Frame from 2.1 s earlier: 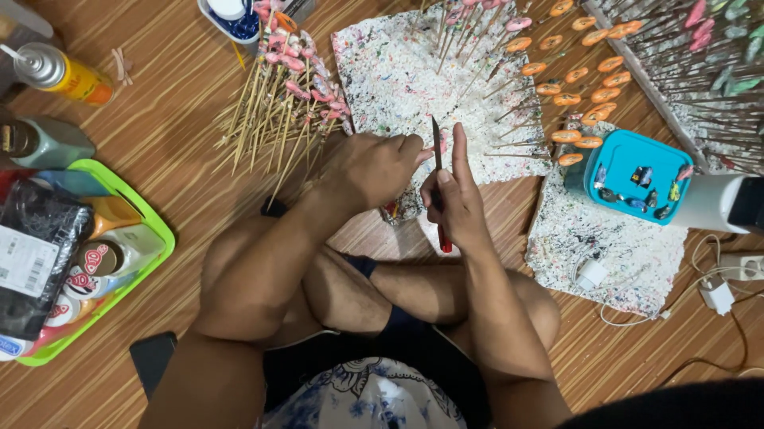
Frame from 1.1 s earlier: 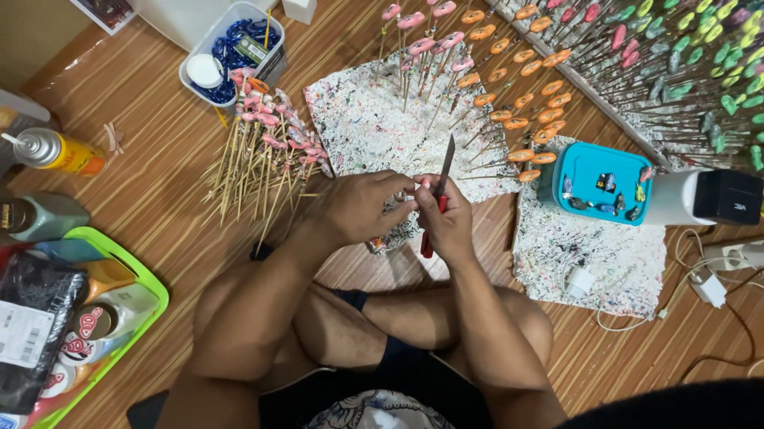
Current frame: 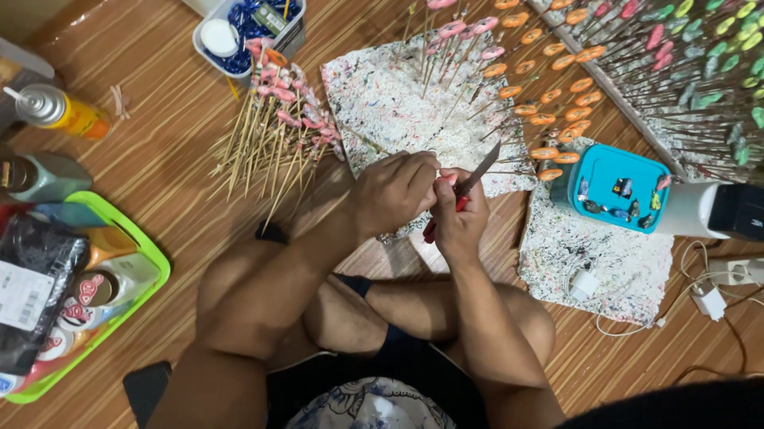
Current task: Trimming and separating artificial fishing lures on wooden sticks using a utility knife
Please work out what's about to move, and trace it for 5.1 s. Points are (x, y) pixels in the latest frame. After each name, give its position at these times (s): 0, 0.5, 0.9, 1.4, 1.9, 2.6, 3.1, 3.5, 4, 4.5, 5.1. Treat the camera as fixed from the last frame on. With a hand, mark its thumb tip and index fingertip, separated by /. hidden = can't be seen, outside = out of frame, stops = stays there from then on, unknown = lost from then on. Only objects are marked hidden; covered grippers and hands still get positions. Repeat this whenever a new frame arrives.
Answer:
red utility knife: (462, 193) (464, 192) (470, 191) (478, 189) (478, 190) (483, 190) (483, 191) (480, 190) (478, 187) (437, 204) (432, 204)
pink lure on a wooden stick: (448, 179) (445, 182) (455, 182) (453, 187) (449, 181) (453, 189) (451, 189) (446, 188) (444, 181) (422, 151) (422, 154)
left hand: (430, 170)/(430, 173) (428, 172)/(428, 172) (439, 204)/(435, 190) (434, 201)/(439, 185) (435, 194)/(444, 183) (434, 189)/(434, 204) (438, 196)/(435, 202) (431, 191)/(434, 186) (427, 194)/(427, 184) (401, 160)/(402, 158) (400, 163)/(400, 163)
right hand: (442, 182)/(443, 172) (446, 183)/(444, 174) (458, 185)/(454, 164) (467, 183)/(456, 172) (457, 187)/(458, 162) (458, 195)/(462, 176) (458, 191)/(462, 181) (459, 179)/(464, 180) (456, 176)/(459, 177) (445, 200)/(442, 157) (437, 194)/(435, 151)

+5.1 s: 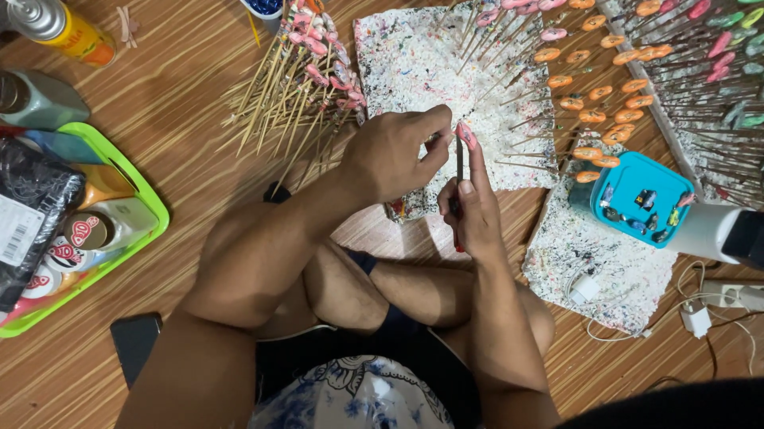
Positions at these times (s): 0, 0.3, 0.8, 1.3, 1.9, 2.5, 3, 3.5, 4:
red utility knife: (460, 188) (458, 188) (460, 190) (493, 178) (492, 170) (494, 156) (507, 151) (526, 138) (526, 139)
pink lure on a wooden stick: (466, 135) (468, 141) (468, 142) (469, 158) (456, 126) hidden hidden hidden hidden
pink lure on a wooden stick: (553, 35) (553, 35) (553, 35) (553, 35) (553, 35) (553, 35) (553, 35) (553, 35) (521, 49)
left hand: (441, 140)/(441, 140) (443, 145)/(442, 145) (441, 149)/(442, 146) (451, 166)/(454, 154) (432, 141)/(434, 128) (278, 54)/(276, 48) (392, 83)/(383, 67) (469, 110)/(468, 85) (476, 82)/(478, 90)
right hand: (467, 179)/(470, 133) (471, 176)/(480, 133) (472, 170)/(476, 132) (475, 169)/(477, 149) (467, 173)/(482, 141) (470, 170)/(489, 127) (484, 158)/(508, 121) (500, 146)/(536, 110) (502, 148)/(533, 113)

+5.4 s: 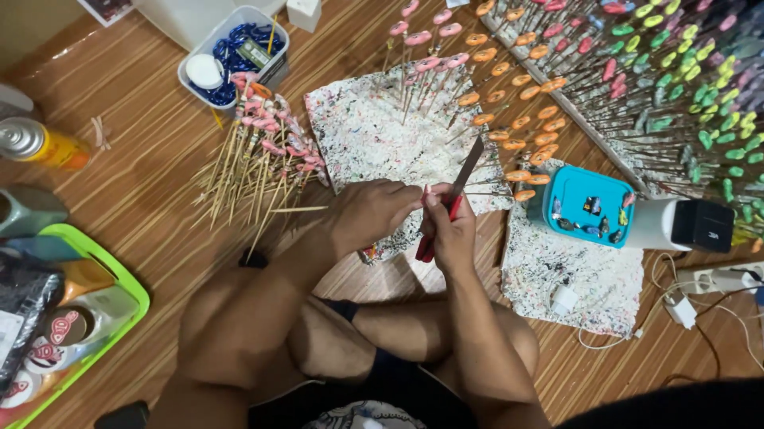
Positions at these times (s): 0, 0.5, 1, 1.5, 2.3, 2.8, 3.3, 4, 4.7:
red utility knife: (451, 200) (432, 208) (413, 226) (407, 228) (412, 228) (419, 217) (410, 222) (408, 226) (415, 227)
pink lure on a wooden stick: (427, 193) (399, 186) (379, 172) (375, 167) (382, 171) (404, 194) (389, 182) (378, 168) (386, 167)
left hand: (411, 206)/(418, 197) (395, 189)/(398, 184) (385, 180)/(386, 172) (380, 176)/(377, 171) (388, 181)/(381, 187) (398, 201)/(394, 205) (385, 181)/(388, 184) (379, 176)/(368, 179) (386, 176)/(379, 178)
right hand: (433, 199)/(434, 191) (444, 203)/(426, 176) (419, 223)/(425, 178) (412, 224)/(415, 181) (417, 217)/(427, 174) (425, 199)/(437, 159) (417, 207)/(426, 166) (413, 215)/(424, 173) (420, 216)/(428, 175)

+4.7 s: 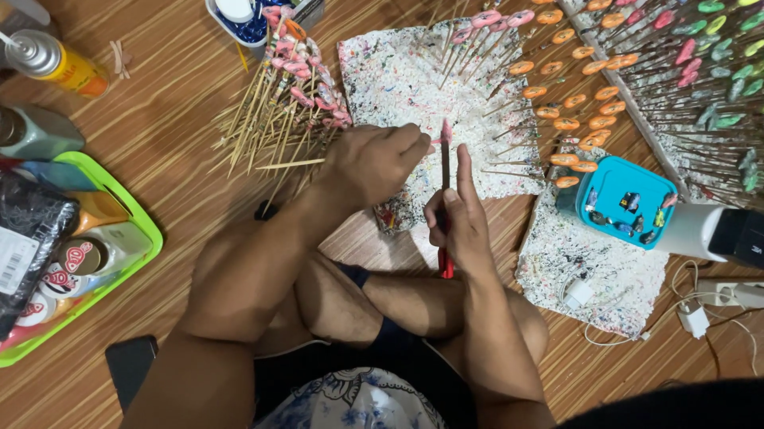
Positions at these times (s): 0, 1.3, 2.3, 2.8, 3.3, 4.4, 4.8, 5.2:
red utility knife: (446, 203) (450, 198) (472, 185) (481, 183) (489, 188) (489, 183) (487, 183) (494, 188)
pink lure on a wooden stick: (445, 132) (439, 150) (458, 172) (466, 172) (470, 179) (472, 179) (465, 177) (461, 176)
left hand: (427, 143)/(417, 145) (426, 158)/(423, 154) (442, 199)/(445, 183) (453, 178)/(456, 168) (451, 179)/(452, 170) (454, 184)/(465, 173) (450, 182)/(448, 172) (443, 182)/(445, 172)
right hand: (453, 191)/(468, 148) (455, 184)/(458, 149) (462, 176)/(455, 167) (468, 177)/(463, 166) (470, 182)/(468, 170) (493, 177)/(474, 171) (480, 177)/(467, 180) (470, 180)/(479, 165)

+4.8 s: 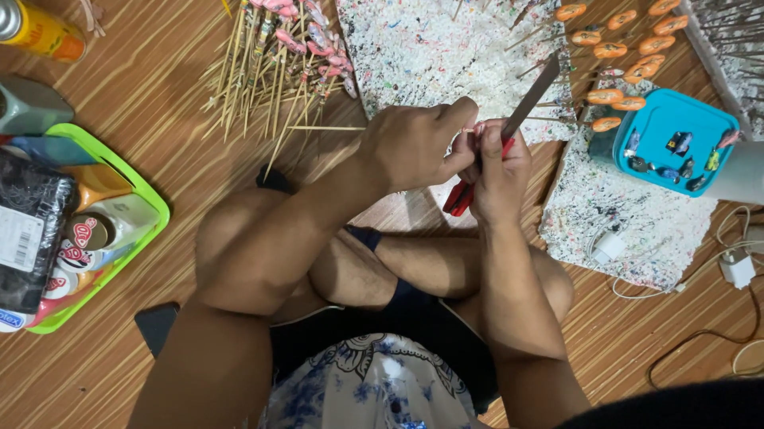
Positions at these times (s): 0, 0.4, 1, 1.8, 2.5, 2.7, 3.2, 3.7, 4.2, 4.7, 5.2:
red utility knife: (504, 136) (511, 142) (487, 153) (458, 153) (469, 150) (471, 149) (488, 146) (505, 140) (526, 146) (544, 147) (506, 123)
pink lure on a wooden stick: (479, 130) (474, 129) (473, 107) (461, 86) (481, 121) (480, 128) (467, 109) (486, 117) (496, 125) (516, 122) outside
left hand: (460, 137)/(458, 125) (454, 137)/(455, 126) (454, 116)/(447, 104) (437, 102)/(428, 97) (445, 128)/(448, 109) (446, 131)/(447, 108) (444, 116)/(436, 110) (454, 133)/(472, 103) (471, 138)/(465, 117) (459, 138)/(458, 122) (307, 41)/outside
right hand: (496, 130)/(481, 134) (484, 134)/(495, 116) (498, 151)/(500, 94) (461, 148)/(472, 95) (482, 139)/(496, 91) (483, 138)/(499, 91) (499, 134)/(497, 90) (495, 128)/(490, 118) (503, 134)/(502, 122) (526, 126)/(527, 111) (483, 119)/(501, 84)

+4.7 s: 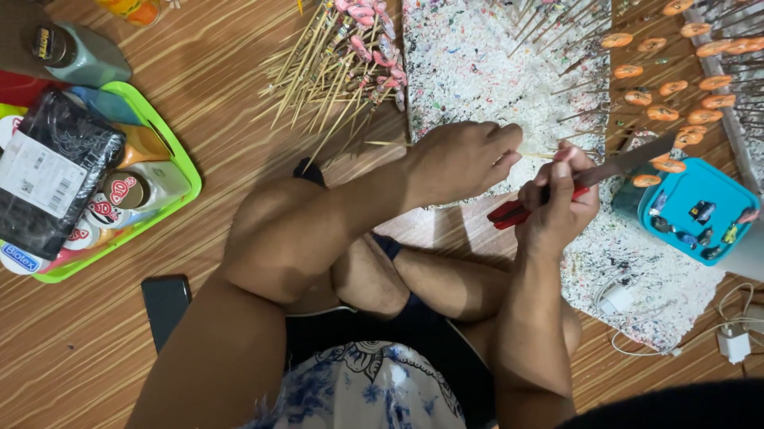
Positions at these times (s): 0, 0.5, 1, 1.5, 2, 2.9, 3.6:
red utility knife: (583, 182) (549, 155) (536, 149) (568, 145) (615, 164) (607, 153) (566, 169)
pink lure on a wooden stick: (562, 155) outside hidden hidden hidden hidden hidden
orange lure on a wooden stick: (628, 72) (628, 72) (628, 72) (628, 72) (628, 72) (567, 95) (535, 156)
left hand: (508, 159)/(510, 145) (382, 47)/(421, 3) (326, 34)/outside (483, 105)/(485, 86) (552, 121)/(558, 95) (541, 107)/(546, 109) (517, 162)/(521, 153)
right hand: (569, 161)/(572, 147) (527, 148)/(551, 118) (508, 150)/(536, 114) (539, 147)/(577, 113) (589, 158)/(626, 131) (579, 148)/(608, 122) (533, 160)/(540, 148)

